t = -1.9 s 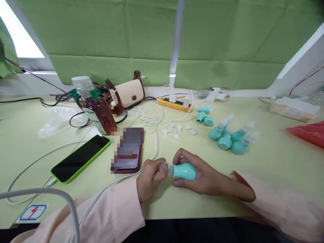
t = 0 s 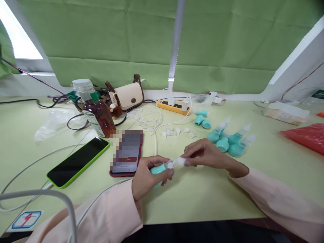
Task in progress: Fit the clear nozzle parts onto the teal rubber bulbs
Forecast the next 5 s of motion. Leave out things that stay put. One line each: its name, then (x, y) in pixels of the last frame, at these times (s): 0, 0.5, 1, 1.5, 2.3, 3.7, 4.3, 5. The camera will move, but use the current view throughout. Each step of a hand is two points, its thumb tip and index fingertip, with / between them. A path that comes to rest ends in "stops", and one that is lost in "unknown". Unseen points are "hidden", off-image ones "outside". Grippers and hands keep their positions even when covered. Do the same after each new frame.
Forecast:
teal rubber bulb: (158, 171) (160, 174) (163, 179) (161, 182) (162, 182) (250, 167) (225, 155) (226, 154)
clear plastic nozzle collar: (170, 165) (173, 173) (175, 176) (174, 178) (175, 176) (263, 155) (233, 146) (233, 147)
white nozzle tip: (181, 162) (183, 169) (184, 172) (183, 174) (186, 172) (274, 146) (240, 141) (238, 142)
clear plastic nozzle collar: (192, 135) (192, 135) (192, 135) (192, 135) (192, 135) (192, 135) (192, 135) (183, 146)
left hand: (176, 170)/(173, 166) (178, 181)/(177, 174) (176, 180)/(179, 178) (176, 182)/(179, 174) (175, 180)/(179, 170) (175, 182)/(183, 174) (174, 186)/(183, 183) (173, 184)/(181, 182)
right hand: (187, 164)/(181, 160) (191, 176)/(183, 173) (190, 177)/(182, 178) (189, 181)/(188, 180) (189, 181)/(179, 169) (261, 152)/(264, 154) (233, 142)/(243, 144) (195, 139)/(188, 137)

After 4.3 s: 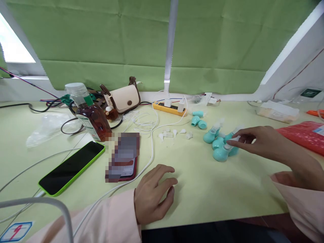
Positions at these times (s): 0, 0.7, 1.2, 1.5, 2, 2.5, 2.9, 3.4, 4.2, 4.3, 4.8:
clear plastic nozzle collar: (189, 136) (179, 148) (173, 157) (166, 162) (164, 163) (165, 165) stops
left hand: (170, 189)/(180, 185) (170, 186)/(177, 184) (165, 169)/(166, 155) (170, 168)/(167, 155) (169, 169)/(167, 159) (171, 169)/(170, 161) (172, 170)/(171, 161) (172, 171)/(171, 161) (172, 173)/(172, 164) (173, 172)/(172, 163) (170, 171)/(170, 162)
right hand: (227, 142)/(237, 144) (191, 140)/(184, 139) (174, 161)/(170, 157) (168, 160)/(166, 153) (175, 146)/(172, 146) (173, 166)/(171, 163) (172, 168)/(168, 165) (172, 170)/(167, 164) (172, 171)/(169, 168) (171, 172)/(168, 168) (172, 171)/(165, 168)

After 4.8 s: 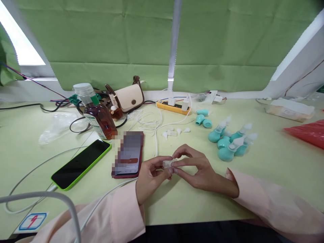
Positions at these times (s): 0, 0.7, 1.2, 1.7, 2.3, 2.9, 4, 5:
clear plastic nozzle collar: (168, 164) (172, 163) (171, 164) (172, 169) (168, 167) (170, 167) stops
left hand: (174, 169)/(174, 160) (168, 162)/(173, 160) (167, 160)/(171, 163) (172, 167)/(170, 167) (173, 168)/(169, 165) (175, 173)/(173, 164) stops
right hand: (176, 169)/(169, 166) (176, 170)/(172, 161) (174, 171)/(170, 162) (175, 143)/(173, 126) (174, 136)/(175, 125) (179, 129)/(183, 121) (182, 125)/(189, 130) (190, 122)/(191, 118)

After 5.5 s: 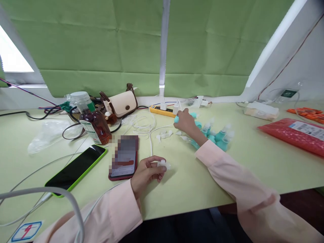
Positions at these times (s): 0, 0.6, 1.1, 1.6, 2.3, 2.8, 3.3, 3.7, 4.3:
teal rubber bulb: (177, 119) (177, 153) (179, 160) (178, 159) (172, 162) (168, 175) (158, 181) (160, 181) (162, 181)
clear plastic nozzle collar: (164, 165) (165, 161) (164, 166) (164, 167) (158, 159) (170, 167) (167, 170) (169, 173) (169, 175)
white nozzle tip: hidden (178, 132) (178, 132) (178, 132) (178, 132) (179, 134) (171, 161) (174, 165) (172, 168)
left hand: (167, 169)/(165, 163) (169, 163)/(169, 166) (169, 166)/(168, 171) (169, 171)/(170, 167) (163, 160)/(163, 158) (172, 168)/(174, 171) (169, 170)/(167, 182) (171, 174)/(167, 185) (170, 178)/(170, 179)
right hand: (177, 124)/(178, 116) (177, 154)/(175, 154) (178, 169)/(177, 160) (177, 165)/(175, 162) (181, 147)/(173, 139) (180, 135)/(179, 134) (173, 162)/(176, 160) (178, 171)/(181, 164) (176, 173)/(181, 167)

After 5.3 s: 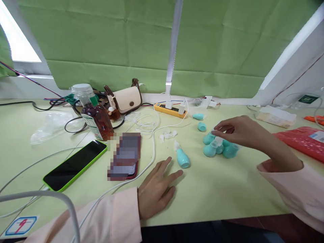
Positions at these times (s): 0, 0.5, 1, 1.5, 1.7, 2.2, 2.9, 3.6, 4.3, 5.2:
teal rubber bulb: (202, 126) (202, 126) (190, 142) (169, 167) (160, 164) (163, 166) (152, 176) (153, 174) stops
clear plastic nozzle collar: (168, 136) (168, 136) (168, 136) (168, 136) (168, 136) (169, 135) (161, 160) (163, 164) (166, 166) (166, 168)
left hand: (172, 188)/(183, 173) (171, 190)/(182, 176) (171, 183)/(179, 173) (163, 160)/(167, 154) (161, 159)/(162, 154) (166, 170)/(171, 160) (164, 158)/(161, 167) (168, 167)/(167, 160) (171, 170)/(169, 163) (170, 172)/(170, 162)
right hand: (214, 133)/(216, 134) (200, 123)/(197, 119) unknown

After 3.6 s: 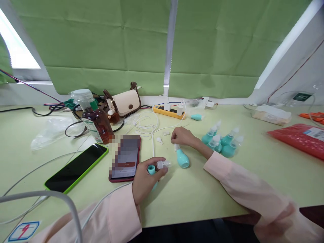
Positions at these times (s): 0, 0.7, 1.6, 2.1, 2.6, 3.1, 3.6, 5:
teal rubber bulb: (152, 174) (153, 173) (154, 175) (155, 177) (155, 177) (155, 177) (163, 180) (165, 179)
clear plastic nozzle collar: (163, 165) (165, 167) (166, 168) (167, 169) (168, 170) (175, 162) (174, 172) (176, 176)
left hand: (168, 168)/(166, 161) (170, 171)/(169, 163) (170, 172)/(169, 162) (170, 175)/(171, 165) (172, 176)/(172, 167) (170, 179)/(161, 159) (174, 186)/(170, 168) (178, 185)/(171, 180)
right hand: (174, 141)/(172, 142) (176, 154)/(173, 152) (172, 169)/(167, 163) (173, 172)/(172, 166) (174, 169)/(173, 166) (177, 167)/(174, 161) (180, 181)/(171, 170) (176, 182)/(173, 174)

